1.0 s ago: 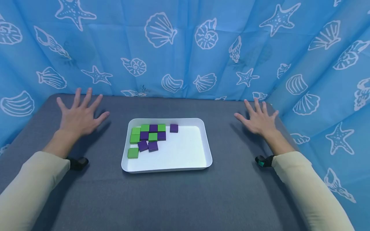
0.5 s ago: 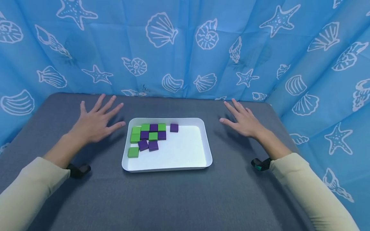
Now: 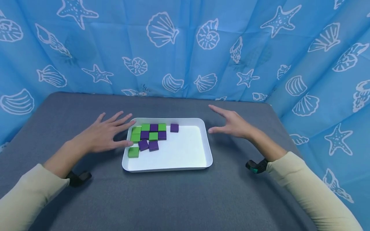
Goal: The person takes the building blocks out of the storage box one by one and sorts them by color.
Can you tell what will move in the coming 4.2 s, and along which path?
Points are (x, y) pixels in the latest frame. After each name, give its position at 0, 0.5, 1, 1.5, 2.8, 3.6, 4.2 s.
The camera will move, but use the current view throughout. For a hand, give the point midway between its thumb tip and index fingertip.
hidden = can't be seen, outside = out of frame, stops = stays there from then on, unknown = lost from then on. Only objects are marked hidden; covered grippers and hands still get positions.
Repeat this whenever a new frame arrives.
purple square block: (175, 128) (175, 128) (175, 128) (175, 128) (170, 129) (192, 124) (214, 123)
right hand: (212, 118) (196, 127) (186, 129) (182, 130) (176, 129) (198, 123) (220, 122)

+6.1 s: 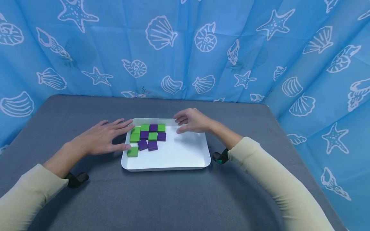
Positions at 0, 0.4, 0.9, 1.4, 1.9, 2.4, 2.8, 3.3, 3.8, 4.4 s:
purple square block: (162, 137) (162, 137) (161, 136) (163, 137) (179, 131) (205, 121) (222, 122) (225, 127) stops
right hand: (179, 126) (170, 135) (166, 134) (168, 134) (184, 129) (210, 120) (229, 121) (232, 127) (231, 126) (232, 124)

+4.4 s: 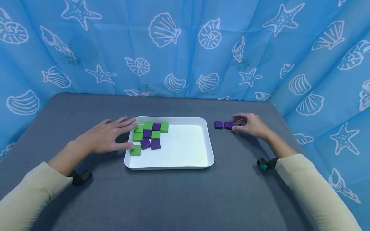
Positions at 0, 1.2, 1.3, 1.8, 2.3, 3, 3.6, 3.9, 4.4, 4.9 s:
green square block: (164, 128) (164, 128) (164, 128) (164, 128) (164, 128) (164, 129) (184, 131) (196, 132) (214, 133) (221, 140)
right hand: (236, 123) (188, 124) (185, 125) (174, 128) (170, 128) (169, 128) (189, 129) (202, 130) (221, 132) (228, 140)

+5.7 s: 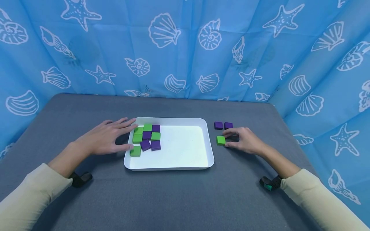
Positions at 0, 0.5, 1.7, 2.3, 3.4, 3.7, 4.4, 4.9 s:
purple square block: (156, 145) (156, 145) (156, 145) (155, 147) (159, 148) (174, 144) (217, 127) (237, 126)
right hand: (227, 140) (221, 131) (165, 147) (162, 147) (166, 147) (180, 145) (223, 127) (243, 126)

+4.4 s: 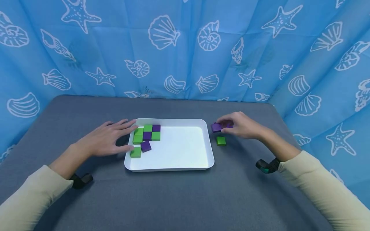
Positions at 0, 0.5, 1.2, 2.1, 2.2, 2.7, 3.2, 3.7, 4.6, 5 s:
purple square block: (216, 128) (236, 126) stops
right hand: (222, 127) (243, 126) (245, 128) (237, 115) (231, 113) (201, 114) (178, 127) (165, 138) (162, 137) (160, 137)

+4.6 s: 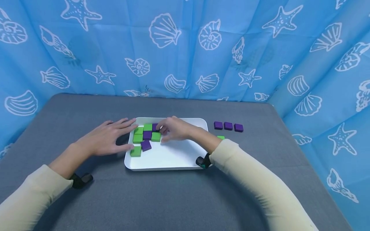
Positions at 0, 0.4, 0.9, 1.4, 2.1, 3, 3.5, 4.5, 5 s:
green square block: (156, 137) (156, 136) (165, 140) (188, 136) (213, 135) (232, 139) stops
right hand: (162, 136) (160, 136) (169, 138) (193, 135) (219, 135) (238, 140) (237, 139) (196, 116) (171, 128)

